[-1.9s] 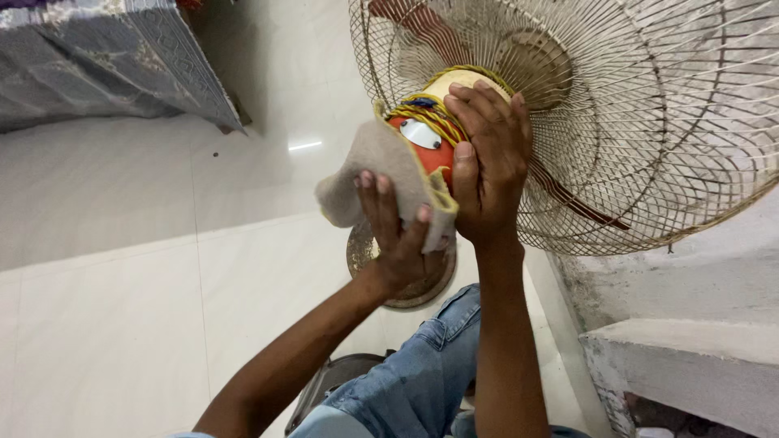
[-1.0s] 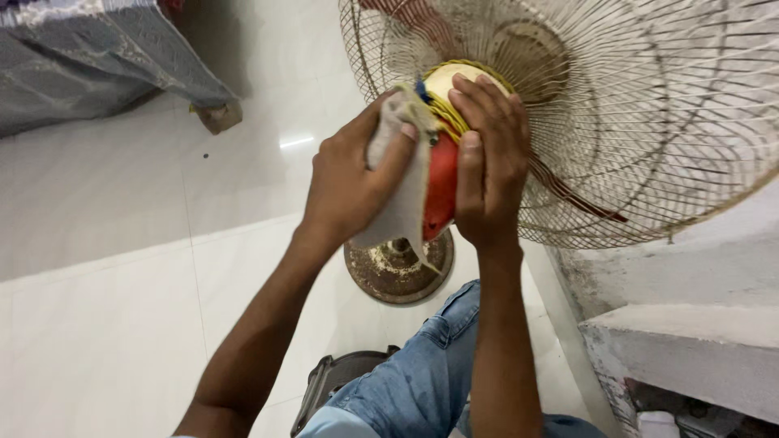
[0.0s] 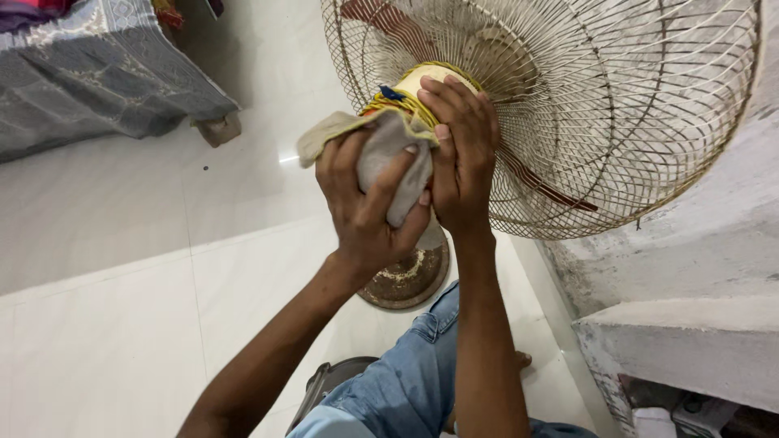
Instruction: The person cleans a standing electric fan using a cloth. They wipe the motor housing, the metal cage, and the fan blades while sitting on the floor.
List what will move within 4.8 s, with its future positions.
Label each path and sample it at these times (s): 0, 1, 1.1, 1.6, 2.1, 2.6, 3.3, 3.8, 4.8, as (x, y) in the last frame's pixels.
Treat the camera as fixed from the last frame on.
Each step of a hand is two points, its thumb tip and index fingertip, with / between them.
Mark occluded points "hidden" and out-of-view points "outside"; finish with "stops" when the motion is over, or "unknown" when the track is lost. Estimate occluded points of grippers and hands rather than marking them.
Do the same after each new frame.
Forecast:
grey cloth with yellow edging: (380, 158) (414, 141) (409, 137) (400, 140) (408, 148) (431, 169) (394, 143) (405, 159) (358, 175)
standing fan with wire cage and red motor housing: (444, 91) (451, 94) (448, 90) (457, 76) (439, 82) (437, 92) (421, 85) (385, 82) (386, 98)
left hand: (423, 194)/(409, 152) (331, 93)/(365, 75) (335, 107)/(355, 87) (362, 127)/(347, 82) (395, 164)/(353, 87) (426, 204)/(371, 130) (313, 172)/(304, 137) outside (243, 64)/outside
right hand: (447, 130)/(423, 95) (375, 182)/(385, 131) (383, 175)/(394, 121) (402, 116)/(412, 75) (449, 173)/(475, 127) (473, 187)/(490, 146) (374, 186)/(400, 125) (402, 205)/(403, 145) (379, 165)/(386, 114)

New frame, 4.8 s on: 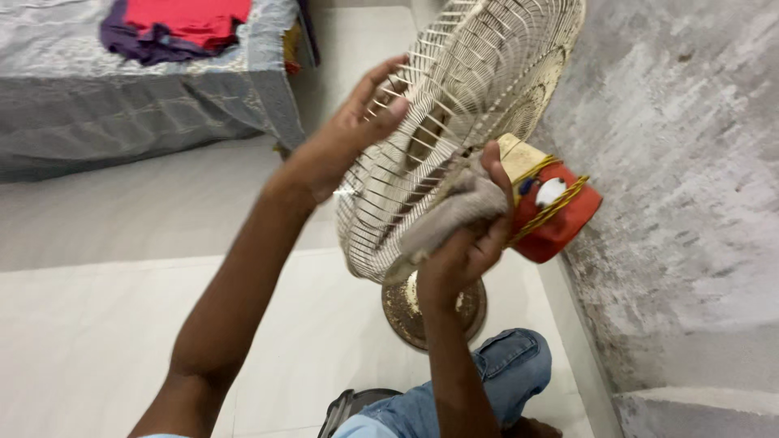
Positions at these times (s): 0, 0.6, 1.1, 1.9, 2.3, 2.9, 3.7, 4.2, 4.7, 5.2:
grey cloth with yellow edging: (460, 209) (460, 217) (464, 147) (441, 217) (350, 163) (465, 191) (448, 158) (470, 178) (434, 61) (483, 135)
standing fan with wire cage and red motor housing: (493, 152) (496, 150) (484, 143) (476, 154) (478, 158) (492, 160) (489, 149) (497, 161) (497, 159) (494, 152)
left hand: (401, 112)/(399, 60) (418, 131)/(397, 70) (403, 127)/(401, 63) (396, 110)/(397, 50) (384, 102)/(396, 51) (383, 101)/(390, 53) (389, 122)/(384, 55) (392, 130)/(383, 56) (391, 124)/(389, 62) (383, 123)/(378, 55)
right hand: (481, 204)/(495, 165) (408, 243)/(410, 211) (488, 127)/(504, 93) (429, 209)/(448, 200) (342, 161)/(366, 149) (470, 186)/(487, 175) (444, 143)/(466, 133) (479, 163)/(503, 152) (450, 40)/(471, 24) (463, 121)/(513, 111)

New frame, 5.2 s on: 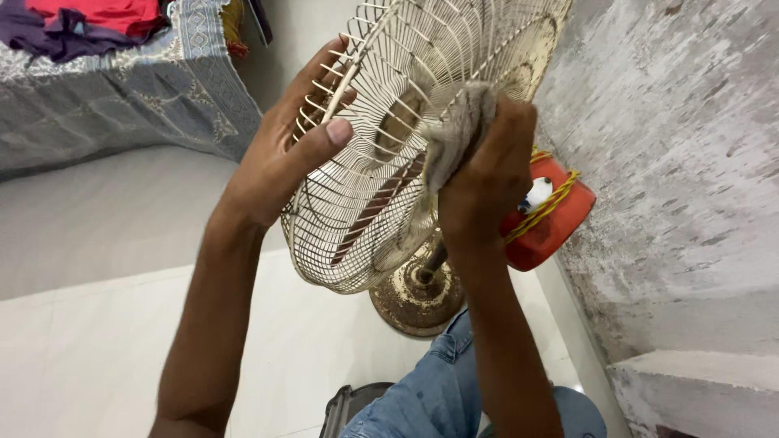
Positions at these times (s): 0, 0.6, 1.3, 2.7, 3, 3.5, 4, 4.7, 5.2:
grey cloth with yellow edging: (460, 131) (456, 173) (468, 181) (432, 166) (417, 196) (312, 197) (382, 170) (388, 211) (432, 213)
left hand: (343, 137)/(330, 48) (328, 101)/(350, 22) (302, 171)/(313, 120) (427, 203)/(430, 179) (411, 229)/(416, 206) (317, 242)/(292, 211) (390, 201)/(389, 178) (404, 238)/(409, 224) (416, 249)/(423, 228)
right hand: (436, 118)/(491, 101) (492, 152)/(493, 129) (505, 175)/(501, 151) (483, 169)/(509, 142) (486, 171)/(509, 145) (489, 169)/(505, 146) (478, 175)/(498, 147) (482, 180)/(497, 150) (511, 176)/(514, 154)

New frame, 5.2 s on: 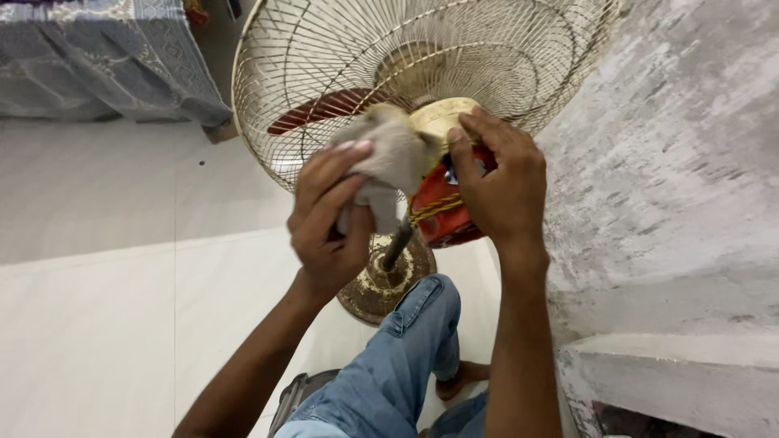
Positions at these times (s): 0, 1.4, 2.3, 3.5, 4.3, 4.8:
grey cloth with yellow edging: (380, 161) (503, 176) (470, 191) (494, 202) (497, 201) (485, 193)
standing fan with wire cage and red motor housing: (432, 116) (446, 107) (452, 111) (455, 118) (451, 122) (454, 116)
left hand: (363, 198)/(369, 175) (502, 172)/(521, 143) (444, 203)/(476, 152) (501, 223)/(546, 193) (553, 207)/(559, 196) (475, 184)/(506, 161)
right hand: (460, 133)/(464, 113) (433, 214)/(542, 181) (446, 201)/(545, 181) (488, 205)/(550, 191) (434, 222)/(528, 199) (425, 220)/(543, 196)

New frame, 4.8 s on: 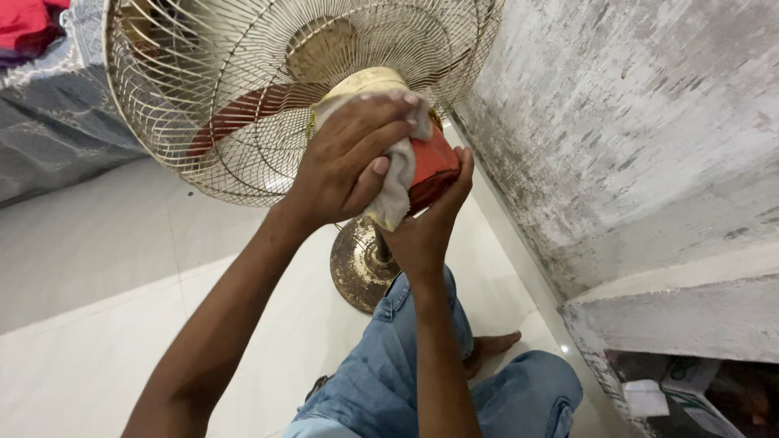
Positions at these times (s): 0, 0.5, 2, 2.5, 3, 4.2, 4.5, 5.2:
grey cloth with yellow edging: (396, 158) (360, 133) (408, 147) (389, 145) (399, 143) (397, 151) (412, 143) (376, 146)
standing fan with wire cage and red motor housing: (359, 91) (356, 88) (334, 97) (343, 95) (353, 96) (351, 93) (359, 91) (347, 87)
left hand: (382, 152)/(408, 122) (333, 137)/(346, 97) (445, 122)/(426, 120) (424, 145)/(423, 112) (430, 155)/(429, 117) (429, 118)/(432, 94) (450, 97)/(438, 99) (392, 150)/(376, 86)
right hand: (362, 201)/(469, 150) (380, 193)/(466, 149) (383, 200)/(468, 161) (377, 189)/(467, 155) (367, 225)/(481, 171) (374, 234)/(478, 171) (373, 232)/(481, 171) (373, 224)/(480, 176)

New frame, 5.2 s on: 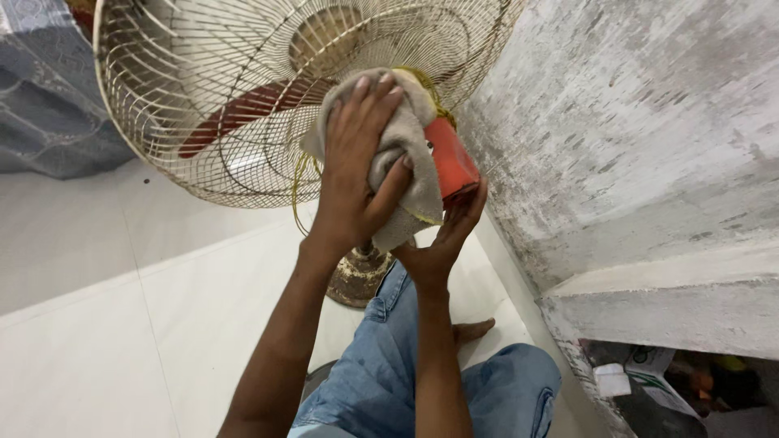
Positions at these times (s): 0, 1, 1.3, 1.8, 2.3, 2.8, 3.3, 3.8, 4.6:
grey cloth with yellow edging: (392, 158) (397, 151) (413, 152) (399, 203) (420, 274) (480, 254) (386, 252) (431, 209) (393, 247)
standing fan with wire cage and red motor housing: (363, 95) (360, 101) (361, 104) (374, 104) (377, 106) (388, 105) (386, 101) (392, 104) (382, 107)
left hand: (407, 161)/(395, 96) (427, 170)/(413, 100) (456, 171)/(455, 122) (385, 256)/(409, 226) (411, 317)/(431, 284) (442, 205)/(446, 148) (450, 175)/(467, 150) (434, 163)/(465, 151) (432, 157)/(460, 144)
right hand: (379, 233)/(487, 185) (376, 246)/(481, 189) (371, 246)/(475, 191) (395, 238)/(478, 193) (401, 287)/(445, 247) (449, 238)/(493, 223) (339, 262)/(365, 233) (380, 214)/(398, 191) (356, 262)/(370, 234)

